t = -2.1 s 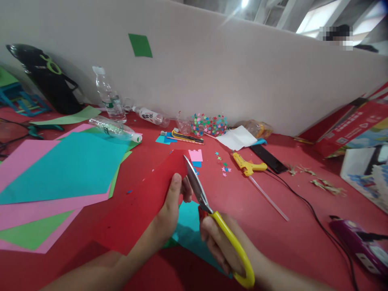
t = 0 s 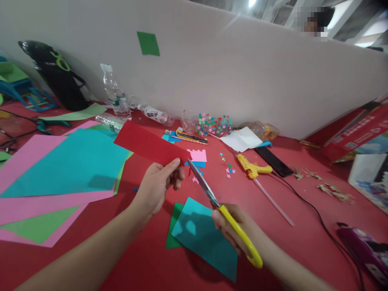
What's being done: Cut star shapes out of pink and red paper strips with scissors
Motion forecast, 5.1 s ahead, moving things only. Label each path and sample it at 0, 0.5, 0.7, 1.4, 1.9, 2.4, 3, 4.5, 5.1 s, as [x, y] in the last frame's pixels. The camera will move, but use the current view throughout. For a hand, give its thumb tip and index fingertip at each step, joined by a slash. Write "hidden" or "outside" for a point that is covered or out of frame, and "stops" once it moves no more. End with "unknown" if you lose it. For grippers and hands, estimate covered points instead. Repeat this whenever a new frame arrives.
red paper strip: [150, 145] [151, 132] [152, 133] [155, 135] [163, 138] [167, 132] [169, 132] [179, 133] [181, 133]
left hand: [180, 160]/[182, 176] [176, 160]/[175, 176] [176, 160]/[176, 176] [177, 160]/[176, 177] [180, 161]/[178, 167] [177, 159]/[182, 166] [178, 160]/[182, 165] [174, 158]/[174, 170] [177, 159]/[173, 172]
right hand: [208, 209]/[218, 226] [210, 219]/[220, 234] [211, 215]/[216, 231] [207, 216]/[219, 231] [210, 213]/[217, 230] [211, 217]/[214, 234] [214, 217]/[216, 234] [208, 219]/[224, 231] [210, 218]/[218, 233]

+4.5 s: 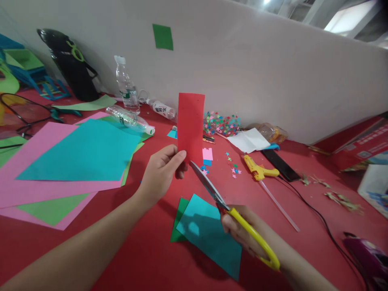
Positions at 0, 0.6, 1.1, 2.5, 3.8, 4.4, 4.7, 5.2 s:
red paper strip: [191, 128] [194, 128] [193, 129] [158, 140] [183, 127] [214, 116] [221, 124] [227, 131]
left hand: [185, 153]/[184, 164] [187, 154]/[183, 167] [186, 154]/[184, 167] [193, 163]/[200, 174] [188, 158]/[187, 165] [191, 157]/[193, 163] [188, 157]/[188, 167] [189, 160]/[187, 170]
right hand: [215, 215]/[230, 229] [218, 215]/[224, 231] [216, 214]/[227, 230] [213, 213]/[218, 230] [218, 215]/[226, 226] [215, 213]/[221, 229] stops

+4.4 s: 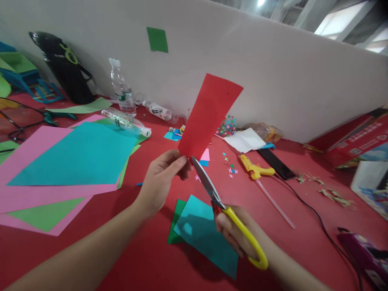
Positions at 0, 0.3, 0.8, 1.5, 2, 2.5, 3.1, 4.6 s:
red paper strip: [208, 117] [216, 125] [221, 133] [224, 137] [223, 143] [222, 143] [223, 139] [201, 130]
left hand: [186, 158]/[188, 165] [184, 159]/[183, 168] [184, 162]/[182, 171] [185, 162]/[182, 170] [186, 163]/[182, 172] [187, 163]/[183, 172] [185, 158]/[184, 164] [190, 164]/[187, 172]

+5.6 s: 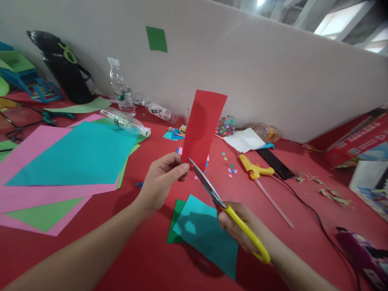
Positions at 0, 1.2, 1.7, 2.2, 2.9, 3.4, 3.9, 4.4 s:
yellow-handled scissors: [224, 206] [218, 202] [251, 183] [246, 169] [227, 188] [234, 185] [239, 173] [235, 182]
red paper strip: [202, 129] [204, 147] [198, 152] [210, 199] [208, 207] stops
small red paper cutout: hidden hidden hidden hidden hidden hidden [223, 181] [223, 195]
left hand: [188, 165]/[185, 170] [193, 170]/[190, 176] [190, 172]/[184, 176] [195, 199]/[191, 203] [210, 209]/[205, 212] [218, 209]/[213, 205] [221, 180]/[217, 179] [221, 192]/[216, 194]
right hand: [213, 214]/[224, 225] [208, 205]/[214, 223] [245, 179]/[236, 193] [237, 168]/[235, 181] [217, 202]/[224, 205] [223, 194]/[224, 199] [227, 183]/[232, 190] [224, 193]/[229, 197]

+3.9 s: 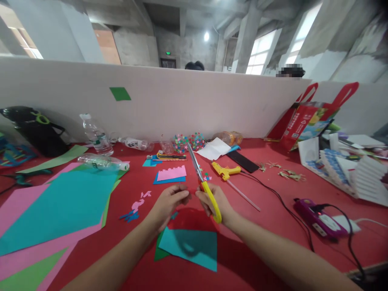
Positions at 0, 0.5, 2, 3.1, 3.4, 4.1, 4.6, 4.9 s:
yellow-handled scissors: [203, 182] [205, 189] [204, 210] stops
small red paper cutout: [192, 192] [196, 203] [171, 184] stops
left hand: [190, 191]/[188, 192] [193, 201]/[191, 204] [171, 185]/[171, 192] stops
right hand: [195, 192]/[201, 197] [198, 201]/[203, 203] [195, 220]/[209, 226] [198, 217]/[211, 225] [197, 217]/[211, 224] stops

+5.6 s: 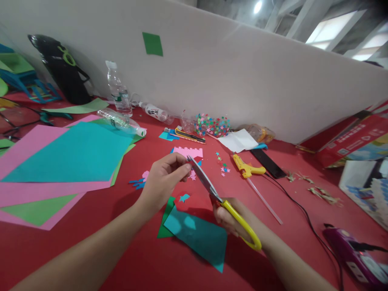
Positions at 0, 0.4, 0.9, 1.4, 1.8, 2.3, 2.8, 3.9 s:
yellow-handled scissors: [221, 201] [219, 204] [219, 204] [218, 205] [218, 205] [213, 204] [228, 182] [225, 185]
red paper strip: [199, 204] [199, 204] [199, 204] [199, 204] [199, 204] [199, 204] [199, 204] [208, 205]
left hand: [190, 165]/[189, 170] [191, 165]/[188, 173] [193, 166]/[188, 174] [192, 165]/[190, 174] [191, 165]/[189, 171] [188, 165]/[181, 171] [186, 172]/[187, 176] [193, 209]/[198, 196]
right hand: [211, 210]/[221, 221] [207, 210]/[214, 226] [210, 207]/[217, 226] [211, 207]/[218, 226] [208, 208]/[219, 227] [206, 204]/[215, 225] [220, 183]/[225, 199] [214, 187]/[226, 201]

